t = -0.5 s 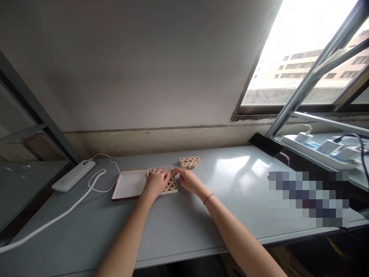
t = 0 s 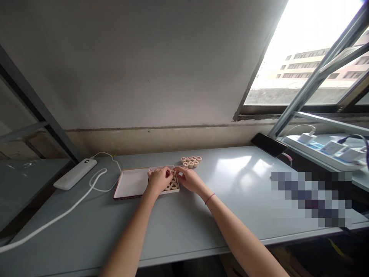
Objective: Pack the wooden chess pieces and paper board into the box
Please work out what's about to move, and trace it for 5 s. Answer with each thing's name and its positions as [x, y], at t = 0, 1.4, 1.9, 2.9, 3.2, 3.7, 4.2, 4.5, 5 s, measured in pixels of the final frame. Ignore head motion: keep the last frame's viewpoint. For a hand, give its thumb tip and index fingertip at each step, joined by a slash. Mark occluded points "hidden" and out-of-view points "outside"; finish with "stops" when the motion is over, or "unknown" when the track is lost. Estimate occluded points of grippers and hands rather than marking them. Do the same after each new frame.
round wooden chess piece: [176, 174] [202, 165] [203, 165] hidden hidden hidden hidden hidden hidden
round wooden chess piece: [171, 172] [168, 164] [179, 167] [203, 163] stops
round wooden chess piece: hidden hidden hidden hidden hidden hidden hidden [164, 181] [176, 167]
round wooden chess piece: hidden hidden hidden hidden hidden hidden hidden [157, 180] [165, 170]
left hand: [172, 172]/[171, 175] [168, 167]/[169, 160] [180, 171]/[178, 164] [150, 170]/[152, 168] [150, 170]/[152, 168] [155, 177]/[154, 183] [157, 181]/[160, 184] [158, 179]/[160, 179] [167, 170]/[167, 167]
right hand: [180, 176]/[172, 171] [204, 164]/[204, 165] [181, 165]/[179, 169] [202, 166]/[202, 163] [200, 162]/[200, 159] [173, 174]/[179, 184] [172, 175]/[169, 175] [165, 180]/[161, 180] [178, 169]/[176, 168]

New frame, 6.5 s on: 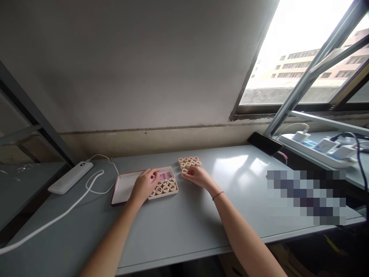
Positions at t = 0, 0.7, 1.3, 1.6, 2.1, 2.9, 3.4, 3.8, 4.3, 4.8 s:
round wooden chess piece: hidden hidden [173, 176] [193, 166] hidden hidden hidden hidden hidden hidden
round wooden chess piece: hidden hidden [167, 175] [159, 168] [170, 177] [192, 169] stops
left hand: [157, 174]/[160, 172] [157, 180]/[158, 186] [166, 176]/[167, 175] [160, 171]/[160, 167] [171, 180]/[172, 173] [166, 178]/[168, 172] [165, 179]/[168, 175] [166, 181]/[166, 181] [168, 182]/[166, 185] [170, 178]/[170, 177]
right hand: [184, 174]/[191, 177] [168, 195]/[170, 178] [169, 179]/[170, 181] [193, 164]/[195, 171] [179, 173]/[185, 180] [194, 169]/[201, 174] [192, 175]/[197, 176] [187, 173]/[191, 177] [180, 182]/[170, 180] [172, 179]/[171, 179]

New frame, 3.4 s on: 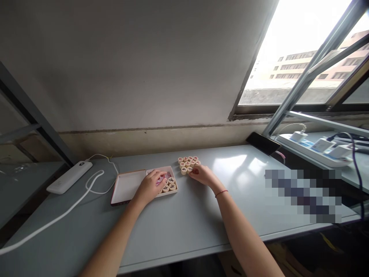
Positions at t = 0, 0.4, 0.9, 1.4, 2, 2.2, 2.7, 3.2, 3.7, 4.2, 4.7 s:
round wooden chess piece: hidden hidden hidden [175, 177] [196, 171] [196, 171] hidden hidden hidden hidden hidden
round wooden chess piece: hidden hidden hidden [169, 176] [163, 172] [167, 176] [170, 175] [196, 169] stops
left hand: [165, 179]/[167, 175] [166, 181]/[165, 181] [168, 182]/[166, 185] [170, 178]/[170, 177] [165, 175]/[167, 168] [170, 179]/[171, 170] [175, 184]/[175, 172] [165, 178]/[168, 177] [164, 178]/[168, 179] [169, 182]/[170, 185] [172, 180]/[171, 181]
right hand: [192, 175]/[197, 175] [187, 173]/[190, 177] [180, 181]/[170, 180] [172, 178]/[171, 179] [198, 172]/[202, 176] [196, 168]/[204, 173] [183, 170]/[187, 177] [197, 169]/[204, 176] [196, 172]/[201, 176] [183, 182]/[171, 179] [180, 180]/[172, 178]

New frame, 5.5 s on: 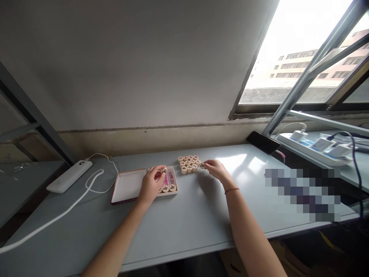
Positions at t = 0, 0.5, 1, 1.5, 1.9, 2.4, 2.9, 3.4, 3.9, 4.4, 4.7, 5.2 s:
round wooden chess piece: [164, 169] [193, 162] [194, 162] [201, 167] [200, 167] [201, 166] [201, 166] [201, 166] [201, 166] [201, 166] hidden hidden
round wooden chess piece: hidden hidden hidden hidden hidden hidden hidden hidden [174, 180] [187, 179] [186, 177] hidden
round wooden chess piece: hidden hidden hidden hidden hidden hidden hidden [156, 191] [168, 178] [161, 171] [169, 176] [187, 176]
left hand: [164, 174]/[166, 170] [172, 178]/[172, 172] [164, 175]/[164, 169] [149, 176]/[147, 172] [148, 176]/[147, 173] [151, 176]/[152, 174] [156, 190]/[158, 192] [155, 193]/[157, 192] [169, 181]/[169, 178] [163, 174]/[164, 167] [172, 180]/[171, 173] [170, 180]/[169, 173]
right hand: [205, 166]/[204, 169] [192, 163]/[192, 167] [193, 162]/[194, 168] [204, 166]/[209, 172] [203, 173]/[206, 176] [174, 178]/[174, 183] [178, 179]/[175, 184] [180, 180]/[175, 184] [172, 181]/[172, 184] [189, 177]/[194, 182] [181, 175]/[189, 181] [189, 175]/[195, 179]

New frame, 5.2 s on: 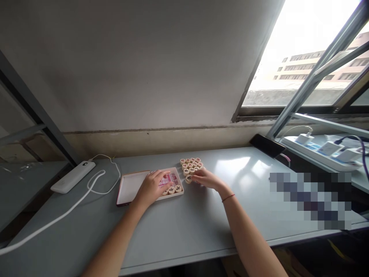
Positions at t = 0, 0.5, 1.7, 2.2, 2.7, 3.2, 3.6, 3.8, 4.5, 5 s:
round wooden chess piece: hidden hidden [175, 184] [198, 175] [194, 178] hidden hidden hidden hidden hidden
round wooden chess piece: hidden hidden [167, 184] [162, 175] [168, 177] [176, 180] [195, 176] [194, 177] [194, 176] hidden
left hand: [171, 182]/[171, 175] [170, 190]/[167, 184] [172, 189]/[168, 185] [168, 177]/[163, 178] [168, 178]/[168, 169] [175, 181]/[177, 172] [172, 179]/[173, 174] [173, 180]/[175, 177] [175, 193]/[173, 183] [175, 194]/[173, 191]
right hand: [191, 177]/[197, 182] [190, 184]/[195, 183] [175, 192]/[176, 186] [198, 174]/[207, 178] [191, 174]/[200, 180] [178, 179]/[181, 184] [197, 175]/[206, 178] [197, 177]/[206, 180] [193, 186]/[198, 185] [181, 196]/[178, 186]

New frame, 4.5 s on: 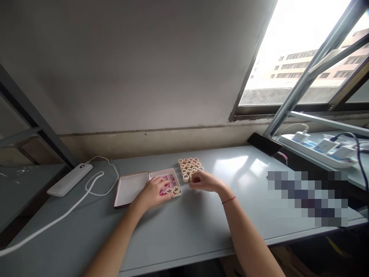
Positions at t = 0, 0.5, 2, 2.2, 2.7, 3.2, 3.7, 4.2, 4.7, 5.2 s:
round wooden chess piece: hidden [170, 191] [174, 183] [177, 183] [200, 174] stops
round wooden chess piece: hidden hidden hidden hidden [176, 190] [176, 190] [176, 190] [177, 189] [194, 168] [204, 176]
left hand: [173, 194]/[171, 184] [173, 195]/[171, 192] [175, 188]/[176, 180] [179, 190]/[178, 181] [175, 188]/[177, 185] [174, 188]/[176, 185] [176, 191]/[175, 185] [177, 194]/[175, 192] [179, 193]/[177, 187] [178, 195]/[177, 192]
right hand: [191, 187]/[196, 185] [179, 196]/[176, 187] [181, 181]/[183, 186] [180, 181]/[185, 186] [199, 175]/[207, 180] [198, 183]/[206, 182] [199, 183]/[206, 182] [181, 193]/[180, 185] [193, 170]/[197, 175] [207, 177]/[213, 178]

